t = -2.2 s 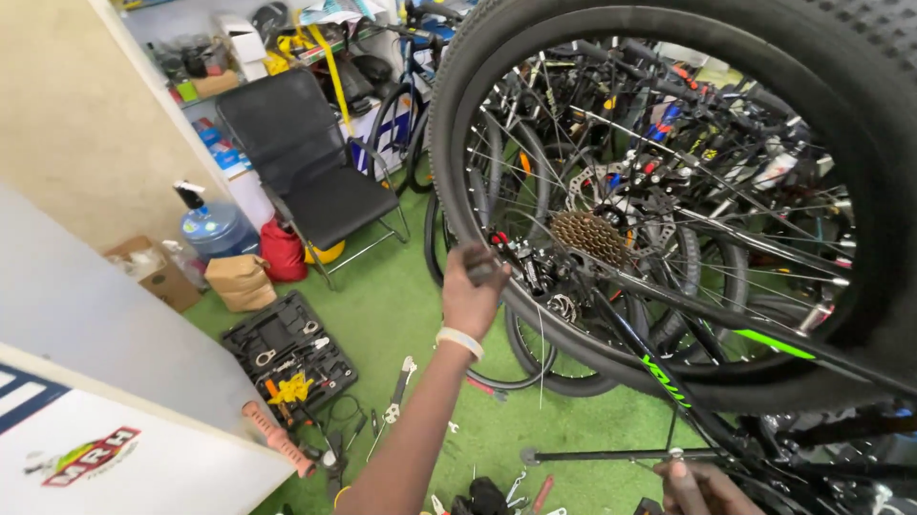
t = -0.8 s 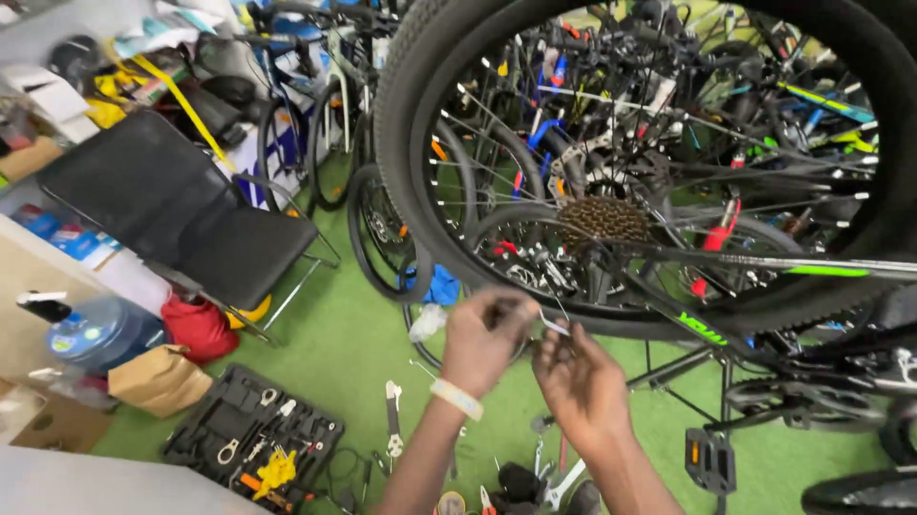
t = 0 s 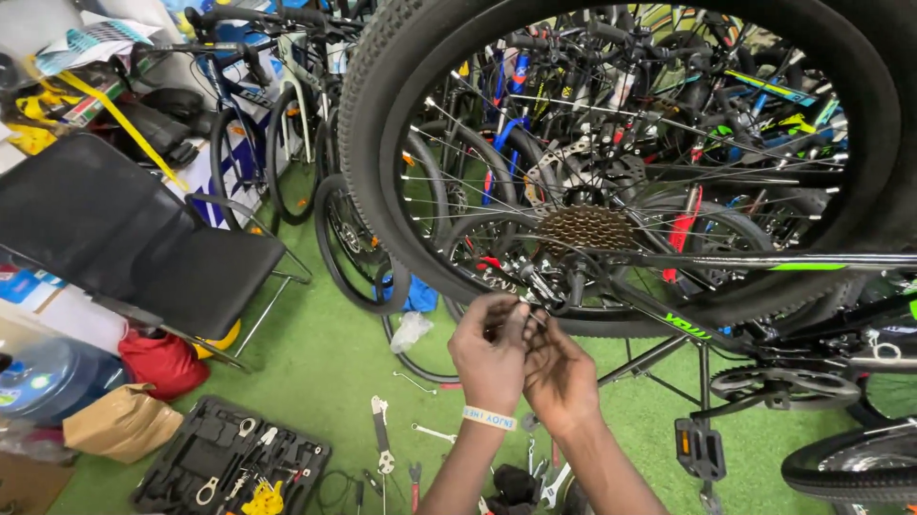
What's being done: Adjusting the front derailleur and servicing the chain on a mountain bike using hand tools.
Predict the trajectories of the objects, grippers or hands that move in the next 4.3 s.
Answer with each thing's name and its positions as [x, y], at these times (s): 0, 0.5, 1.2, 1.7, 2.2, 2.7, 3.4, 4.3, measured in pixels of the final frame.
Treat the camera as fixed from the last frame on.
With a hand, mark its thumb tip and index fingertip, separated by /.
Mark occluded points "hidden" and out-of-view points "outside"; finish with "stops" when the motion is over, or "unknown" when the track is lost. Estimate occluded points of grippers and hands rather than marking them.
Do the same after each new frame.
silver ring wrench: [536, 318] [538, 319] [570, 352] [559, 360] [549, 352] [552, 337] [537, 337] [549, 332]
left hand: [522, 308]/[521, 301] [525, 306]/[525, 299] [527, 308]/[524, 298] [529, 312]/[529, 293] [513, 355]/[516, 345] [544, 314]/[529, 300] [529, 312]/[528, 297] [538, 310]/[531, 296]
right hand: [550, 323]/[541, 314] [550, 326]/[544, 316] [559, 338]/[541, 314] [543, 359]/[543, 329] [533, 367]/[523, 379] [564, 343]/[564, 340] [545, 344]/[536, 330] [558, 342]/[551, 343]

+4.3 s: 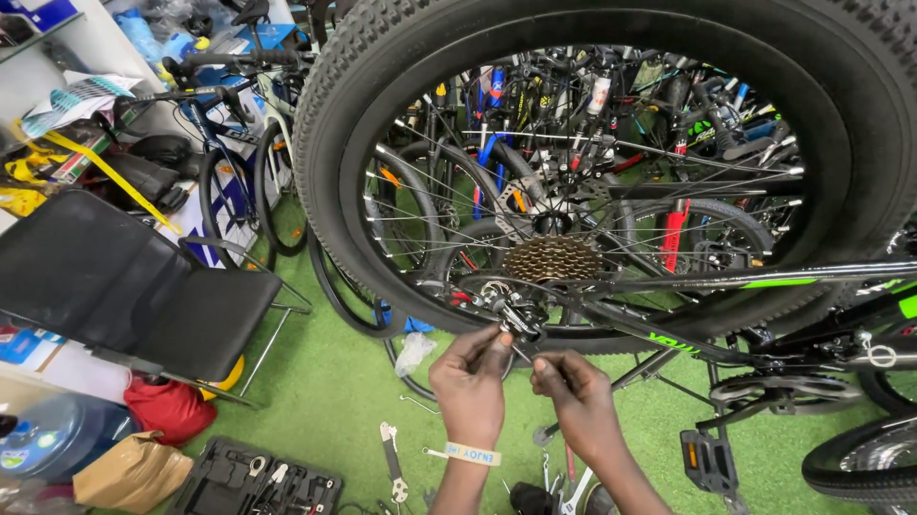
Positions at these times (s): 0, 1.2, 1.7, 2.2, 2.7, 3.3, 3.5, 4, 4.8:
silver ring wrench: [527, 359] [465, 365] [467, 430] [591, 437] [592, 437] [579, 473] [563, 479] outside [476, 504]
left hand: [510, 341]/[503, 326] [490, 338]/[495, 327] [504, 339]/[508, 332] [502, 324]/[520, 353] [505, 351]/[522, 354] [547, 401]/[551, 402] [535, 470]/[525, 508] outside outside
right hand: [537, 370]/[531, 370] [457, 399]/[449, 354] [465, 424]/[453, 417] [568, 437]/[553, 428] [567, 438]/[550, 433] [559, 462]/[539, 448] [562, 474]/[542, 478] outside outside

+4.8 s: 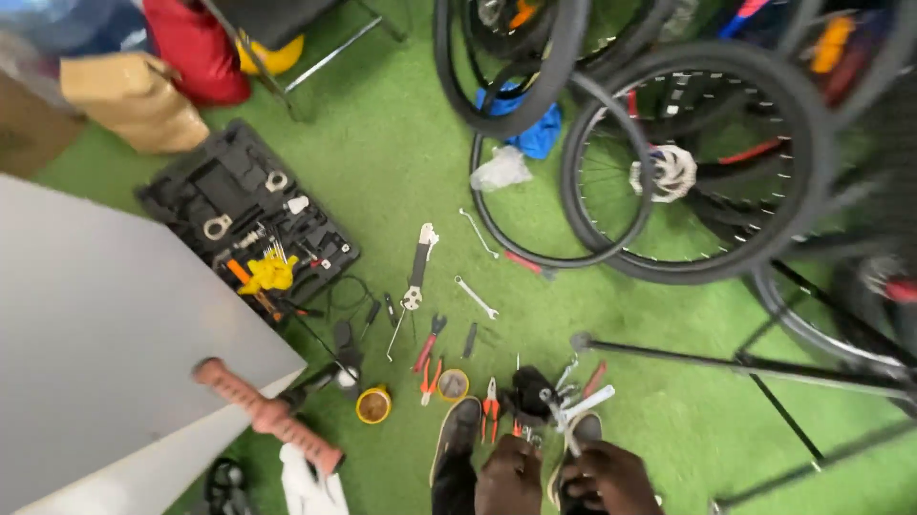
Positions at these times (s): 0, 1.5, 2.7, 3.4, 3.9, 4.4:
silver ring wrench: [563, 426] hidden [523, 315] stops
clear plastic bag: [500, 170] [504, 176] [521, 270] [536, 259] [544, 254] [534, 250]
black inner tube: [562, 169] [562, 169] [562, 169] [562, 169] [564, 224] [555, 249]
left hand: [527, 447]/[528, 451] [461, 274]/[455, 268] [517, 255]/[512, 253] [524, 255]/[515, 251] [521, 262]/[511, 256] [528, 274]/[518, 264]
right hand: [583, 454]/[573, 444] [516, 183]/[515, 182] [529, 271]/[529, 273] [510, 247]/[519, 244] [531, 248]/[530, 247] [529, 244]/[537, 233]

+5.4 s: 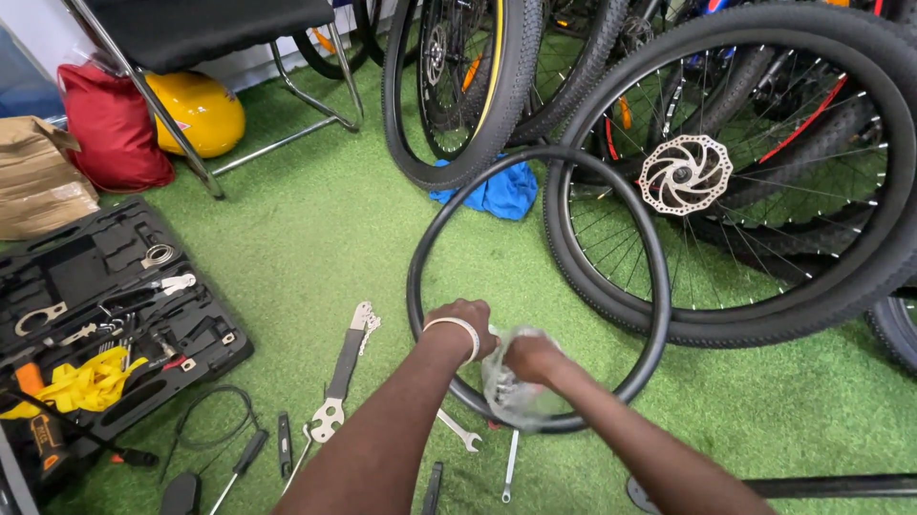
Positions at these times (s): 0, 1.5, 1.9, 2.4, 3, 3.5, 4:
clear plastic bag: [516, 383] [505, 356] [505, 356] [488, 367] [472, 363] [474, 268] [483, 268]
bicycle chain: [509, 381] [529, 215] [516, 219] [547, 222] [372, 382] [416, 349] [424, 296]
left hand: [493, 335]/[480, 326] [495, 206]/[517, 195] [497, 214]/[518, 248] [507, 191]/[500, 204] [396, 156]/[393, 181] [474, 290]/[435, 255] [435, 288]/[431, 282]
right hand: [511, 365]/[510, 366] [624, 139]/[620, 140] [525, 226]/[528, 216] [484, 433]/[483, 369] [472, 389]/[489, 365] [479, 266]/[483, 270] [486, 242]/[491, 237]

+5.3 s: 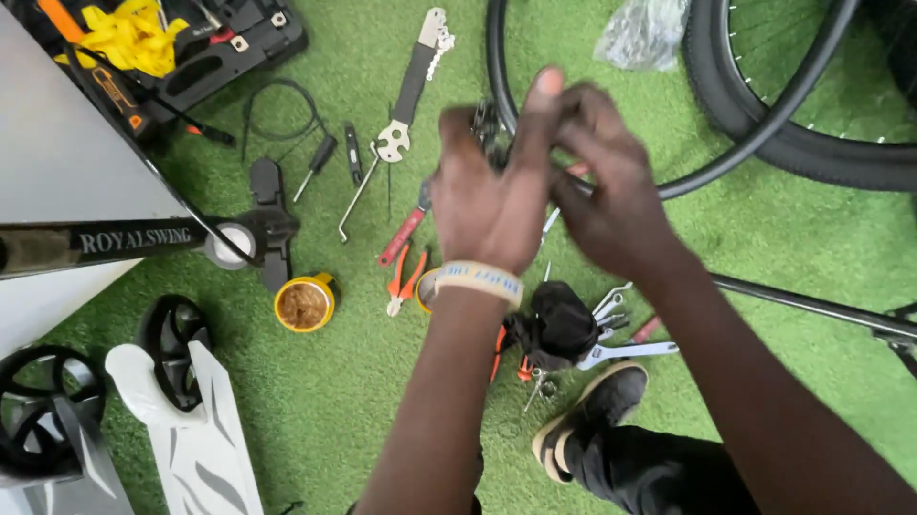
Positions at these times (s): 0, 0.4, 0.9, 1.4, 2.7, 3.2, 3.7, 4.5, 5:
bicycle chain: [490, 132] [534, 297] [492, 420] [547, 433] hidden hidden [525, 267] [462, 0] [449, 50]
black rag: [557, 323] [547, 324] [536, 324] [706, 325] hidden hidden [607, 291] [576, 115] [576, 115]
left hand: [558, 81]/[481, 105] [528, 269]/[521, 273] [498, 417]/[490, 422] [553, 422]/[540, 430] unknown
right hand: [532, 154]/[524, 145] [533, 322]/[531, 254] [533, 349]/[555, 328] [728, 328]/[718, 336] unknown

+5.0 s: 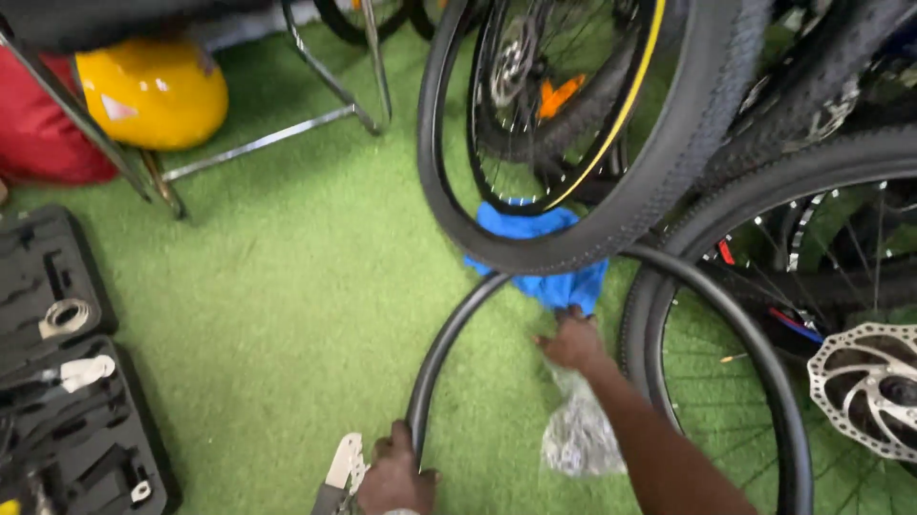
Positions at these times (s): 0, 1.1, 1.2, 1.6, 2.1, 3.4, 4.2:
bicycle chain: [358, 494] [317, 429] [300, 427] [278, 441] outside hidden hidden
blue cloth: [552, 265] [616, 366] stops
left hand: [432, 467]/[404, 432] [346, 425]/[336, 413] [332, 420]/[324, 409] [313, 428]/[304, 419] outside unknown
right hand: [530, 331]/[546, 310] [554, 483]/[563, 410] outside/[511, 459] outside outside unknown

